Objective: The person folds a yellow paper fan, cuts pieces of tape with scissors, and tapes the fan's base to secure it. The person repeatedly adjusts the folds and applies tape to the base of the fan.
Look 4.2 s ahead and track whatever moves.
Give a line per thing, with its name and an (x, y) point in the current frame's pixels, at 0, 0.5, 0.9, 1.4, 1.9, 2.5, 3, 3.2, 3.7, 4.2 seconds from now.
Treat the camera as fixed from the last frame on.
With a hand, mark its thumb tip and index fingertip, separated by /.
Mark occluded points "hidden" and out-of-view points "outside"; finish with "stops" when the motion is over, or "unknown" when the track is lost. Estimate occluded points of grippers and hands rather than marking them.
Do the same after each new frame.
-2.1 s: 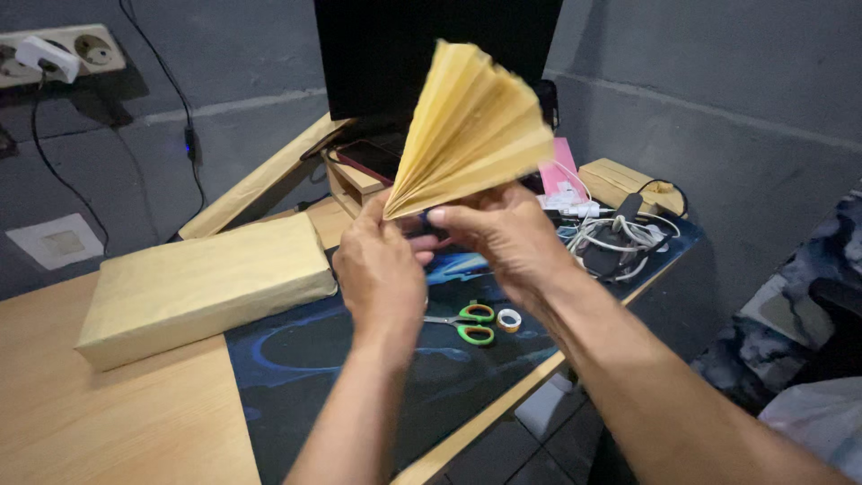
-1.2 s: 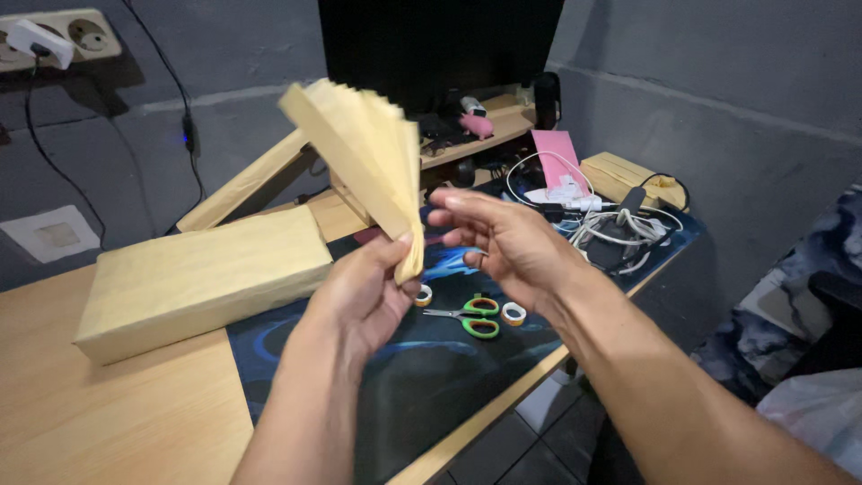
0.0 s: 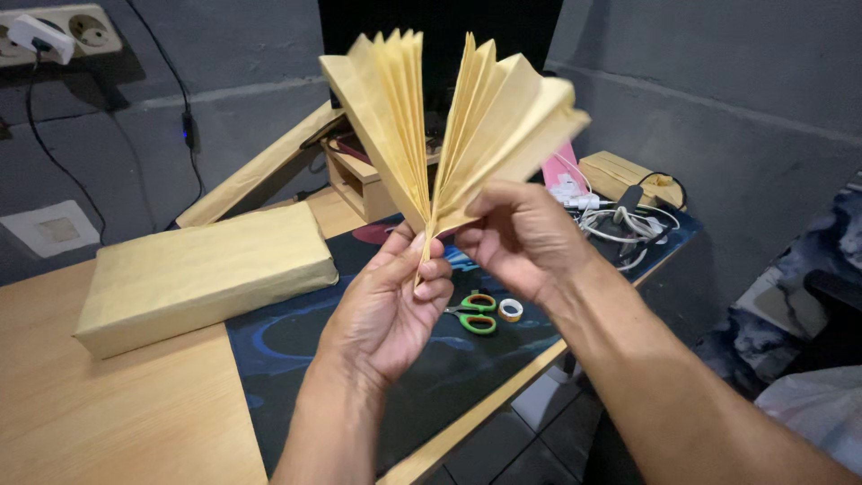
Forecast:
yellow pleated paper fan: (442, 148) (441, 150) (448, 149) (446, 150) (454, 159) (438, 172) (441, 174) (446, 174) (457, 173) (453, 171)
left hand: (418, 239)/(426, 218) (427, 241)/(440, 221) (437, 247)/(443, 220) (427, 247)/(442, 213) (384, 242)/(391, 199) (341, 221)/(341, 199) (342, 223)/(338, 204) (341, 219)/(340, 199) (348, 217)/(353, 196) (332, 198)/(337, 176)
right hand: (473, 205)/(452, 177) (465, 180)/(456, 179) (474, 188)/(453, 174) (477, 183)/(452, 170) (534, 133)/(547, 134) (535, 144)/(528, 133) (533, 155)/(525, 135) (532, 156)/(528, 138) (539, 160)/(532, 146) (564, 165)/(547, 158)

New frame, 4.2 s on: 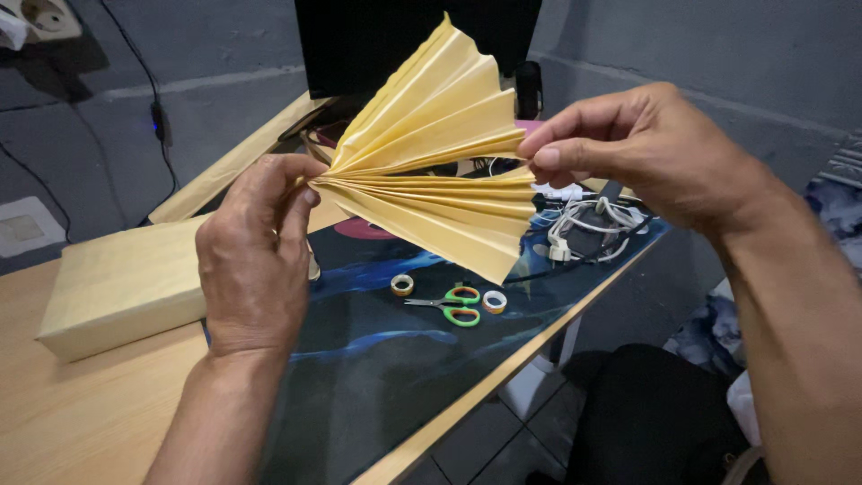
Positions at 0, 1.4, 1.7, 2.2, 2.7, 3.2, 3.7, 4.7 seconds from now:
yellow pleated paper fan: (434, 162) (409, 181) (388, 205) (348, 271) (314, 348) (316, 358) (310, 357) (297, 340)
left hand: (311, 189)/(315, 167) (299, 204)/(307, 189) (287, 229)/(292, 214) (261, 302)/(263, 285) (243, 374)/(246, 374) (253, 391)/(251, 360) (341, 342)/(342, 336) (323, 313)/(324, 319)
right hand: (545, 156)/(528, 149) (498, 208)/(486, 174) (474, 227)/(462, 199) (406, 260)/(404, 245) (354, 336)/(355, 330) (358, 342)/(360, 339) (356, 342)/(358, 336) (388, 296)/(389, 284)

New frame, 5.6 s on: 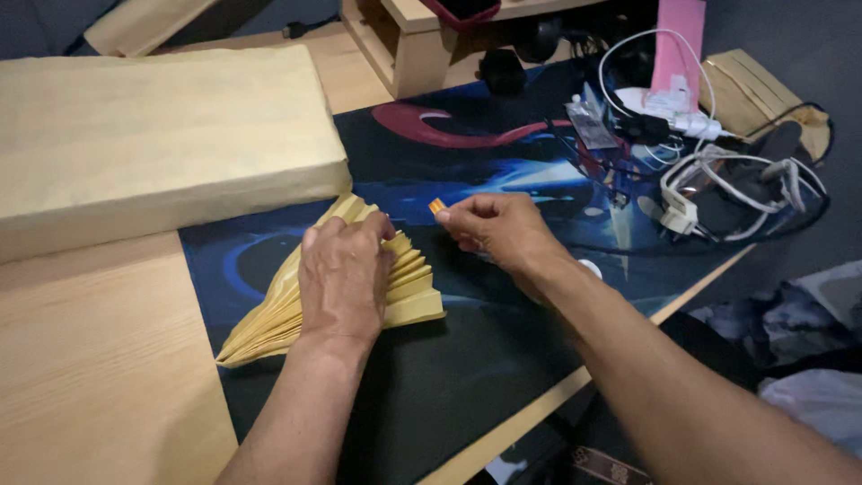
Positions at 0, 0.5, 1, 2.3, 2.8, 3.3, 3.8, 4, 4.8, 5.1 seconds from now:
yellow pleated paper fan: (343, 290) (368, 337) stops
small orange tape roll: (440, 210) (463, 187) (571, 40) hidden hidden hidden hidden hidden hidden hidden
left hand: (390, 253)/(388, 239) (444, 185)/(442, 148) (560, 75)/(530, 45) unknown
right hand: (441, 217)/(443, 227) (485, 177)/(473, 199) outside/(527, 9) unknown

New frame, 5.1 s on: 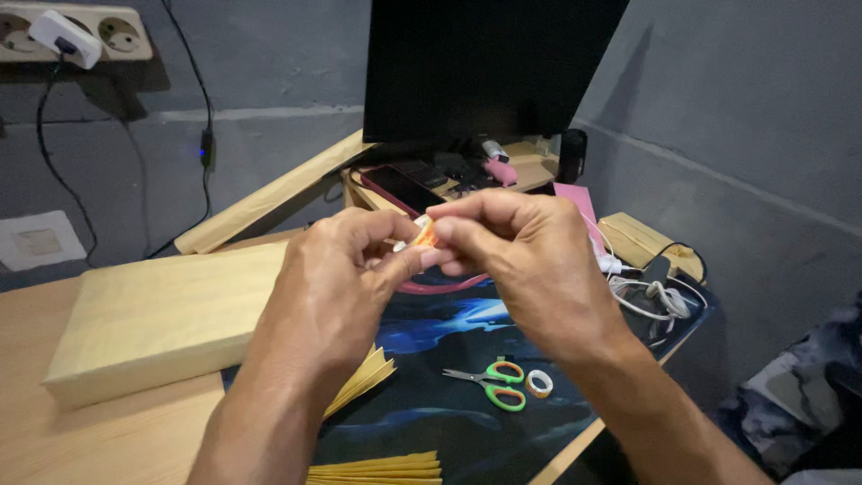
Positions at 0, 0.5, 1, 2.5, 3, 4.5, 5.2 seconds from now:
small orange tape roll: (423, 234) (462, 225) (467, 214) (487, 205) (487, 209) (475, 244) (545, 249)
left hand: (432, 252)/(433, 264) (448, 236)/(465, 213) (453, 219)/(470, 241) (472, 208)/(486, 228) (468, 226)/(490, 223) (470, 271)/(453, 235) (520, 266)/(529, 263)
right hand: (446, 224)/(427, 218) (491, 184)/(453, 213) (484, 183)/(454, 221) (513, 174)/(470, 206) (516, 178)/(467, 216) (466, 251)/(457, 245) (574, 218)/(527, 233)

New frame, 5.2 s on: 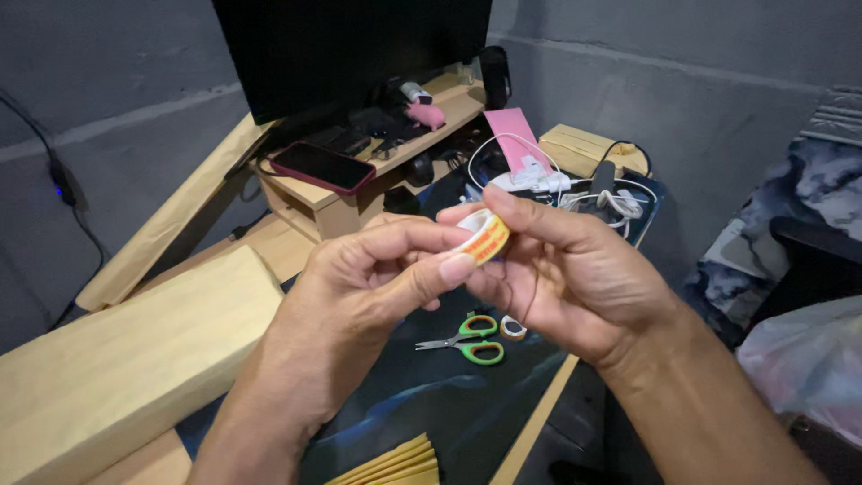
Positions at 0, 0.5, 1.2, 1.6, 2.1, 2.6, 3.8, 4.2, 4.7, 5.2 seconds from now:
small orange tape roll: (481, 236) (484, 229) (507, 150) (483, 144) (474, 137) (445, 112) (453, 124) (449, 130) (452, 145) (447, 153)
left hand: (455, 267)/(467, 254) (474, 231)/(475, 228) (495, 144)/(507, 158) (463, 142)/(471, 155) (463, 130)/(469, 135) (457, 118)/(453, 125) (450, 122)/(455, 138) (448, 128)/(449, 142) (446, 141)/(446, 157) (445, 147)/(448, 159)
right hand: (506, 188)/(455, 221) (504, 195)/(464, 221) (534, 112)/(491, 135) (507, 118)/(487, 117) (498, 115)/(468, 121) (484, 111)/(467, 112) (480, 105)/(463, 109) (480, 124)/(468, 137) (482, 139)/(464, 143) (470, 136)/(456, 152)

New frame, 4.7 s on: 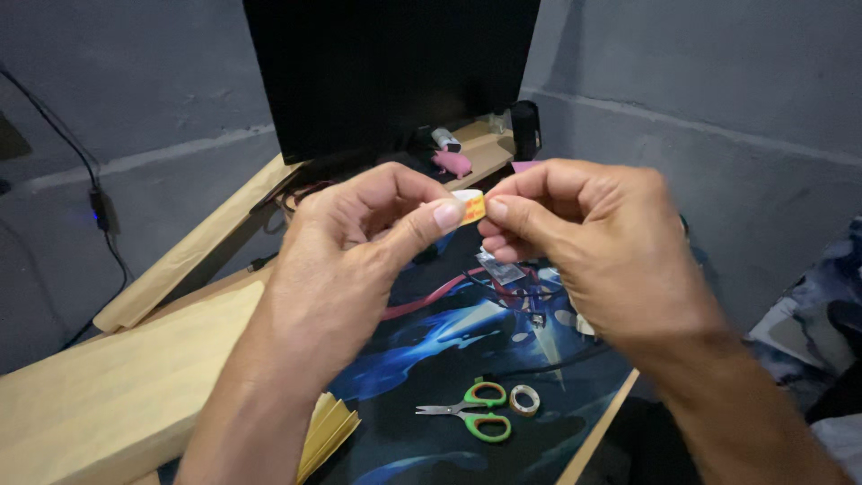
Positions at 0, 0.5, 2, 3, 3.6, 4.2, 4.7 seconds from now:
small orange tape roll: (466, 206) (460, 214) (433, 266) (400, 362) (357, 338) (355, 354) (361, 357)
green-handled scissors: (470, 411) (470, 411) (470, 411) (463, 382) (438, 339) (441, 349) (446, 353)
left hand: (457, 204)/(459, 218) (457, 210)/(461, 219) (432, 277)/(444, 253) (408, 351)/(415, 322) (361, 340)/(364, 296) (361, 357)/(377, 313) (369, 359)/(385, 316)
right hand: (499, 201)/(481, 202) (487, 197)/(472, 211) (461, 223)/(451, 242) (486, 395)/(469, 357) (441, 354)/(418, 333) (435, 358)/(420, 350) (444, 366)/(430, 353)

